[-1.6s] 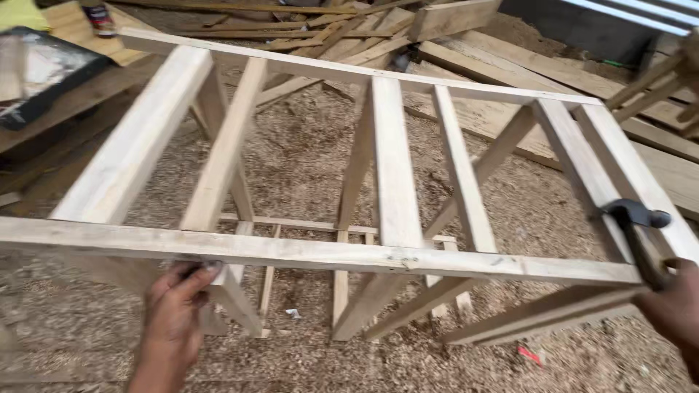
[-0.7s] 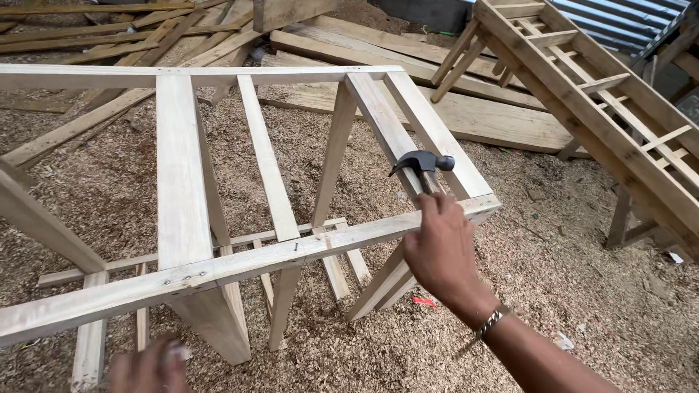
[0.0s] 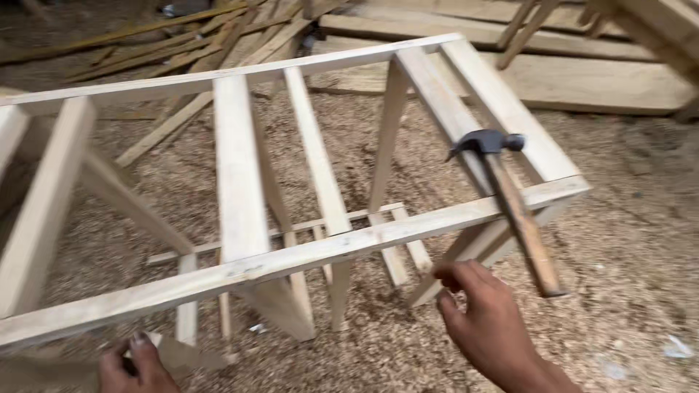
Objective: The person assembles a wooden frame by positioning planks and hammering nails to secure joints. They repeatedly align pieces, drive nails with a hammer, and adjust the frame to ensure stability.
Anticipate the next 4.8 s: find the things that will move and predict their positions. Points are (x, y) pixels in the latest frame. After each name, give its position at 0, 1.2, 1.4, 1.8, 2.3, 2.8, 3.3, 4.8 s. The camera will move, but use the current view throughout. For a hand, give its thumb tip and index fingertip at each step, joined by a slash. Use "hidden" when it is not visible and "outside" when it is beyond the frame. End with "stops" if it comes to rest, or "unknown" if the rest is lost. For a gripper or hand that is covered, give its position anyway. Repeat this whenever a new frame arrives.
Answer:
claw hammer with wooden handle: (513, 207) (513, 207) (513, 207) (501, 191) (504, 226) (338, 293) (186, 363) (221, 332)
narrow square wooden post: (164, 351) (236, 347) (279, 339) (411, 307) (451, 273) (304, 355) outside (100, 387)
left hand: (149, 332)/(139, 341) (238, 346)/(219, 333) (278, 350)/(263, 314) (413, 286)/(392, 261) (452, 265)/(439, 245) (290, 331)/(295, 288) (107, 389)/(113, 351) (106, 361)/(107, 331)
right hand: (442, 295)/(439, 275) (323, 292)/(322, 271) (367, 276)/(369, 259) (504, 232)/(514, 207) (485, 279)/(488, 273) (330, 336)/(336, 333) outside/(210, 392) (235, 379)/(244, 356)

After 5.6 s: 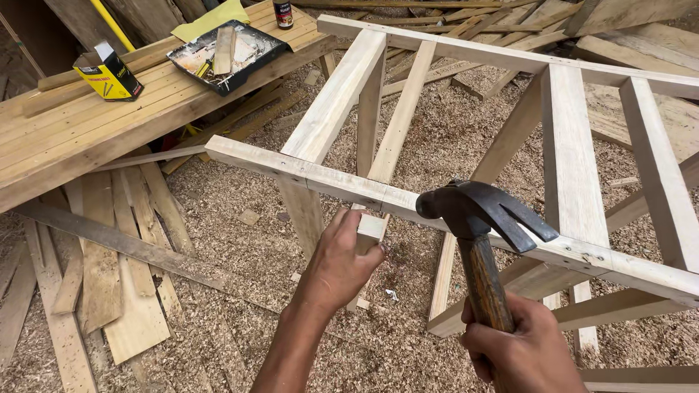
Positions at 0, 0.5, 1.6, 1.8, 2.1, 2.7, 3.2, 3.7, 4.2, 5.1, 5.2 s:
claw hammer with wooden handle: (487, 289) (482, 274) (436, 249) (433, 266) (455, 231) (468, 177) (466, 190) (497, 174) (479, 231) (431, 285) (435, 290)
narrow square wooden post: (363, 257) (373, 255) (363, 249) (363, 251) (363, 251) (362, 250) (363, 252) (363, 249) (363, 249) (360, 246) (362, 243)
left hand: (376, 249)/(366, 219) (387, 253)/(373, 228) (380, 242)/(371, 221) (381, 246)/(370, 229) (384, 246)/(375, 230) (380, 242)/(373, 232) (380, 243)/(374, 230) (380, 241)/(372, 224) (380, 243)/(369, 224) (338, 206)/(343, 201) (338, 214)/(346, 210)
right hand: (467, 339)/(475, 320) (469, 319)/(475, 282) (436, 283)/(443, 235) (413, 265)/(413, 200) (451, 265)/(456, 206) (450, 227)/(465, 148) (453, 249)/(466, 165) (481, 243)/(497, 176) (467, 278)/(482, 226) (439, 293)/(438, 292) (445, 295)/(444, 292)

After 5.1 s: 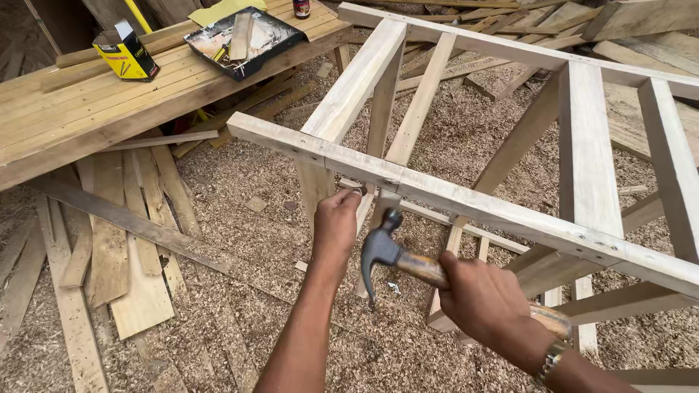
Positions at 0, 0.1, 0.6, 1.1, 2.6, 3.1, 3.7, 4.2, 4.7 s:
claw hammer with wooden handle: (442, 276) (445, 281) (463, 295) (466, 296) (386, 255) (418, 291) (447, 279) (446, 271) (453, 281)
narrow square wooden post: (374, 235) (376, 231) (382, 228) (382, 233) (388, 227) (394, 225) (390, 229) stops
left hand: (356, 194)/(359, 190) (355, 201)/(361, 199) (404, 241)/(380, 212) (396, 230)/(389, 219) (401, 235)/(395, 219) (405, 231)/(394, 214) (384, 220)/(390, 215) (398, 225)/(394, 217) (381, 221)/(385, 209)
right hand: (449, 285)/(449, 284) (455, 287)/(454, 285) (475, 319)/(466, 299) (453, 305)/(447, 304) (401, 275)/(401, 262) (431, 305)/(423, 285) (458, 292)/(455, 289) (460, 280)/(452, 280) (465, 288)/(462, 284)

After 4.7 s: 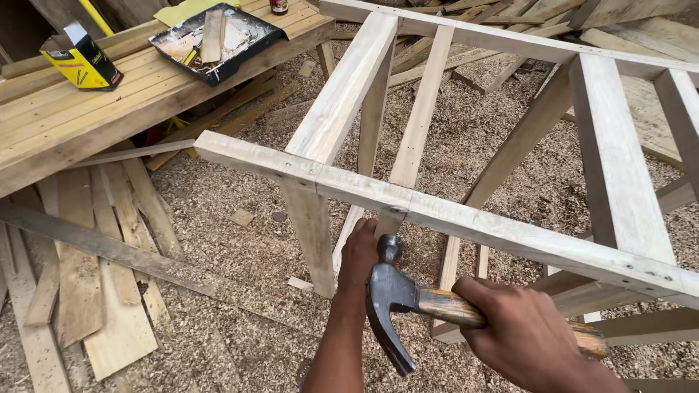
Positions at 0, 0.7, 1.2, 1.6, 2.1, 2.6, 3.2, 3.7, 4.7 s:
claw hammer with wooden handle: (457, 309) (485, 354) (457, 315) (472, 308) (436, 307) (463, 303) (460, 313) (467, 331) (475, 239)
narrow square wooden post: (382, 246) (381, 265) (382, 264) (375, 263) (374, 265) (373, 263) (373, 265) (379, 263) (379, 263)
small metal nail: hidden hidden hidden hidden hidden hidden hidden (366, 210) (401, 161)
left hand: (372, 235)/(377, 222) (388, 227)/(384, 218) (398, 220)/(392, 209) (403, 215)/(400, 206) (401, 219)/(399, 213) (402, 217)/(400, 207) (402, 216)/(400, 204) (371, 223)/(382, 204) (394, 174)/(399, 169)
right hand: (472, 316)/(467, 312) (503, 385)/(485, 344) (457, 332)/(447, 324) (464, 306)/(459, 315) (430, 311)/(424, 315) (453, 292)/(449, 297) (454, 314)/(445, 316) (471, 355)/(474, 330) (460, 263)/(484, 264)

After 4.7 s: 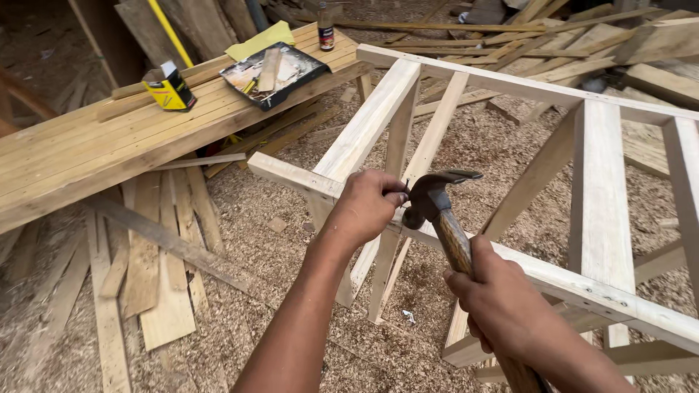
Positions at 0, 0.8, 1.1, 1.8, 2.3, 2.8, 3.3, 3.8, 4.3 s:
claw hammer with wooden handle: (461, 257) (454, 298) (462, 301) (461, 257) (458, 254) (513, 246) (534, 201) (494, 253) (446, 248)
small metal nail: (406, 187) (402, 198) (403, 194) (398, 195) (403, 198) (399, 205) stops
left hand: (400, 197)/(406, 193) (426, 210)/(431, 213) (424, 211)/(428, 214) (420, 217)/(424, 214) (422, 220)/(422, 218) (409, 215)/(426, 210) (396, 197)/(420, 181) (396, 200)/(420, 188) (396, 199)/(421, 189)
right hand: (446, 275)/(467, 278) (426, 309)/(438, 312) (444, 326)/(459, 314) (445, 291)/(484, 246) (438, 281)/(478, 233) (487, 312)/(532, 257) (473, 258)/(535, 186) (496, 292)/(553, 235) (442, 260)/(485, 203)

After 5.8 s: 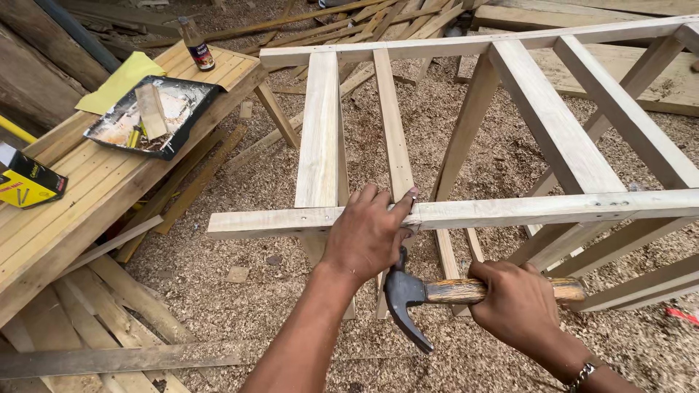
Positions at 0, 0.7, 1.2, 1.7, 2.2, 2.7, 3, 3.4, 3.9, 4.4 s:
claw hammer with wooden handle: (464, 291) (533, 230) (580, 144) (545, 144) (583, 154) (519, 280) (513, 327) (483, 319) (488, 317) (521, 243)
left hand: (403, 228)/(413, 194) (387, 234)/(381, 203) (385, 237)/(384, 218) (388, 235)/(383, 224) (389, 235)/(383, 219) (401, 235)/(388, 218) (401, 248)/(392, 237) (414, 231)/(408, 219) stops
right hand: (485, 295)/(477, 291) (538, 295)/(543, 232) (546, 226)/(570, 137) (507, 229)/(537, 137) (562, 216)/(603, 108) (520, 319)/(525, 264) (514, 342)/(509, 306) (487, 320)/(481, 285) (487, 300)/(487, 272) (514, 296)/(526, 236)

